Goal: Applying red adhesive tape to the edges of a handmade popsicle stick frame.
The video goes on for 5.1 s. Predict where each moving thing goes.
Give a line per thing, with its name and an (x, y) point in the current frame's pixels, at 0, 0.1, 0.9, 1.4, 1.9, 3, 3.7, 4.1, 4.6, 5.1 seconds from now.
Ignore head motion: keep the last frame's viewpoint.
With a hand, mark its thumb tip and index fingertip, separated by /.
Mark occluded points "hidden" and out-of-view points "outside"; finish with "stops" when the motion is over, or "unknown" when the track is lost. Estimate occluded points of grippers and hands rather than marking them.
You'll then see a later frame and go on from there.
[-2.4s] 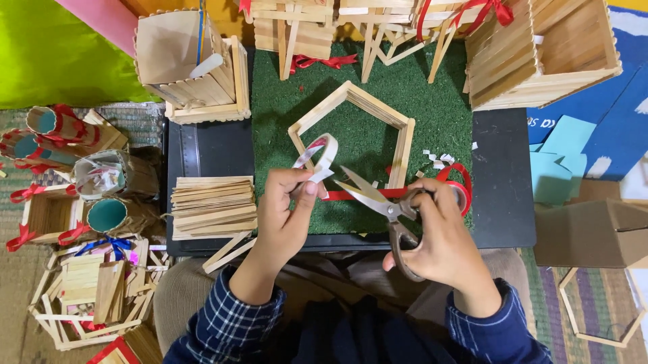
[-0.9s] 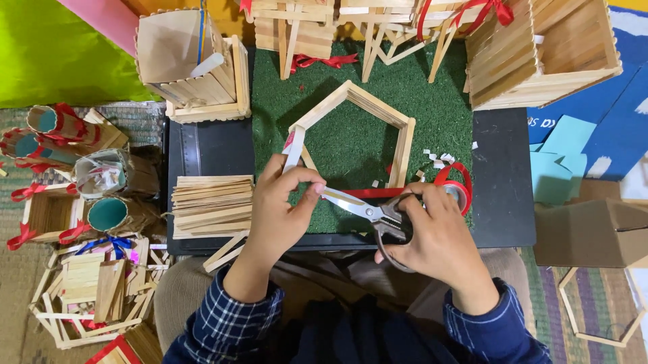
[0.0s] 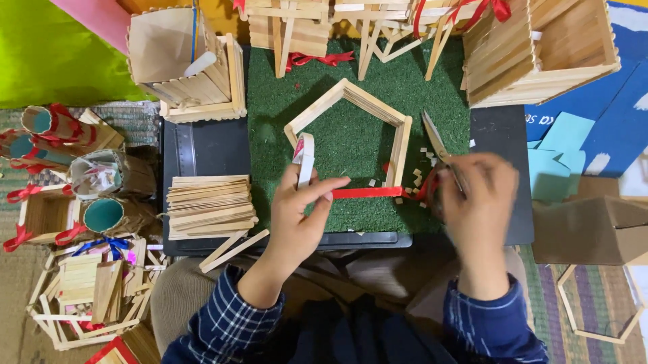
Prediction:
white tape roll: (304, 160) (310, 162) (319, 163) (322, 163) (322, 164) (323, 165) (251, 164) stops
left hand: (330, 194)/(350, 183) (337, 197)/(360, 190) (364, 195)/(367, 180) (365, 189)/(359, 188) (365, 189)/(359, 191) (364, 191)/(361, 188) (295, 176)/(287, 155) (293, 174)/(292, 162) (305, 165)/(289, 147) (341, 181)/(297, 139)
right hand: (444, 173)/(448, 164) (400, 189)/(400, 181) (418, 177)/(414, 180) (401, 192)/(404, 200) (402, 192)/(405, 202) (406, 190)/(417, 197) (401, 190)/(397, 194) (417, 182)/(403, 175) (410, 181)/(399, 174) (393, 191)/(388, 186)

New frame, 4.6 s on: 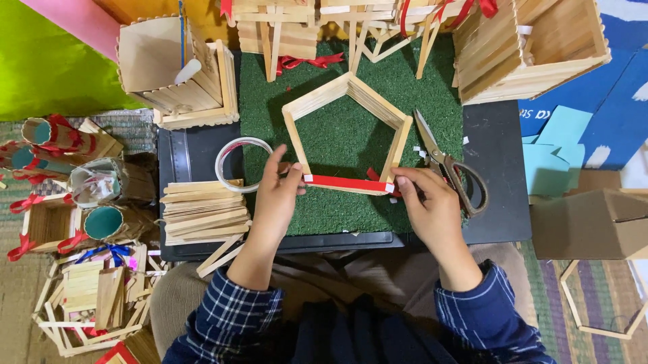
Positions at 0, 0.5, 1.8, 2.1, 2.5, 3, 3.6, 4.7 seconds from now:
left hand: (298, 165)/(284, 148) (334, 180)/(291, 140) (344, 190)/(292, 138) (346, 190)/(293, 138) (344, 188)/(291, 138) (345, 190)/(286, 140) (348, 190)/(286, 143) (350, 193)/(287, 144)
right hand: (403, 178)/(392, 172) (387, 189)/(380, 184) (382, 194)/(380, 195) (382, 195)/(380, 195) (386, 195)/(383, 194) (384, 191)/(383, 188) (385, 188)/(384, 189) (385, 190)/(385, 194)

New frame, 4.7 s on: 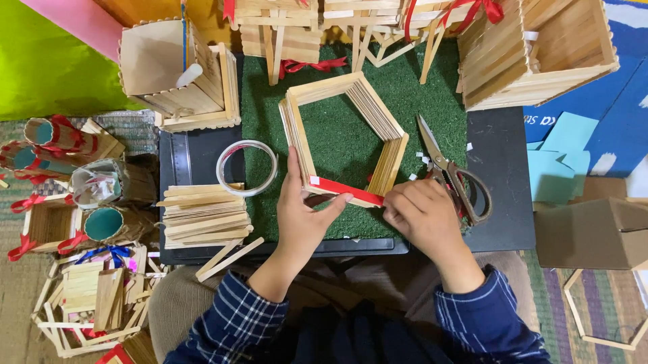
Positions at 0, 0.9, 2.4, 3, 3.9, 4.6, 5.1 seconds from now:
pentagon popsicle stick frame: (342, 139) (345, 138) (347, 139) (342, 139) (359, 162) (306, 258) (322, 257)
left hand: (352, 198)/(289, 148) (353, 200)/(293, 149) (356, 202)/(297, 149) (353, 199)/(291, 148) (348, 206)/(315, 155) (367, 206)/(356, 191) (374, 199)/(363, 187)
right hand: (388, 196)/(387, 200) (382, 198)/(387, 197) (386, 197)/(386, 198) (408, 189)/(404, 190) (415, 182)/(403, 172) (382, 204)/(379, 195) (382, 196)/(381, 195)

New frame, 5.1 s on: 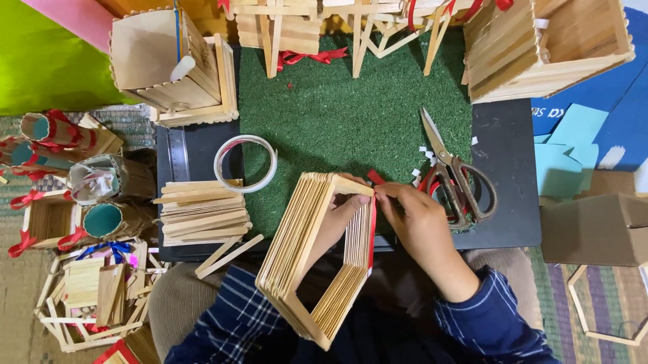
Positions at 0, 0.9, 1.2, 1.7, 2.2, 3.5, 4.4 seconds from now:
pentagon popsicle stick frame: (319, 257) (320, 253) (316, 249) (314, 248) (331, 258) (306, 176) (392, 130)
left hand: (372, 197)/(360, 184) (362, 197)/(351, 182) (368, 196)/(363, 183) (364, 194)/(358, 181) (369, 193)/(352, 185) (368, 210)/(376, 186) (303, 182)/(335, 151)
right hand: (380, 194)/(379, 193) (381, 193)/(377, 187) (381, 193)/(377, 187) (381, 192)/(375, 186) (379, 196)/(379, 194) (407, 179)/(416, 152) (447, 173)/(475, 132)

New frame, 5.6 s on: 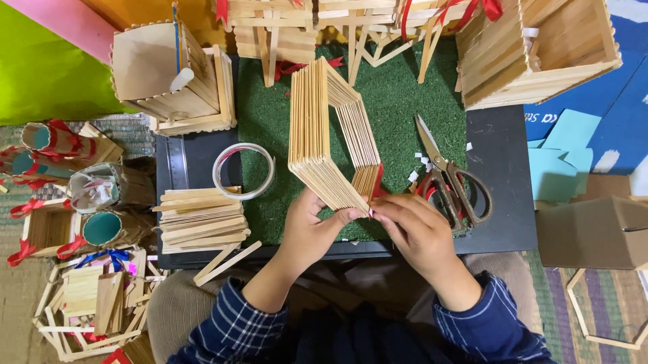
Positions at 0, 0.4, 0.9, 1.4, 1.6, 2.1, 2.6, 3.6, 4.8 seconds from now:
pentagon popsicle stick frame: (334, 136) (338, 137) (338, 137) (338, 137) (344, 135) (343, 127) (348, 127) (364, 129) (363, 130)
left hand: (363, 213)/(350, 192) (367, 213)/(352, 196) (368, 214)/(353, 196) (364, 214)/(350, 188) (360, 212)/(327, 165) (358, 207)/(346, 195) (366, 210)/(352, 197) (375, 213)/(369, 203) (376, 211)/(371, 203)

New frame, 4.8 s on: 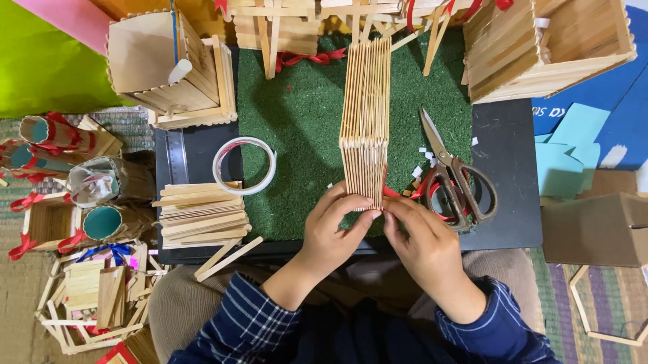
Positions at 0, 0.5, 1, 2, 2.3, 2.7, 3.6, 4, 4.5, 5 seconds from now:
pentagon popsicle stick frame: (364, 125) (362, 125) (357, 124) (340, 118) (329, 107) (354, 118) (338, 125) (344, 167) (350, 153) (344, 154)
left hand: (377, 209)/(372, 201) (377, 209)/(370, 201) (375, 208)/(366, 199) (352, 204)/(337, 194) (313, 187)/(293, 170) (320, 181)/(304, 168) (294, 162)/(283, 158) (289, 171)/(284, 152) (300, 160)/(294, 147) (373, 215)/(377, 201)
right hand: (390, 209)/(385, 205) (387, 208)/(382, 204) (387, 208)/(382, 206) (436, 168)/(435, 172) (437, 161)/(433, 154) (430, 172)/(426, 146) (407, 196)/(409, 193) (492, 151)/(489, 151) (505, 179)/(505, 173) (390, 210)/(384, 207)

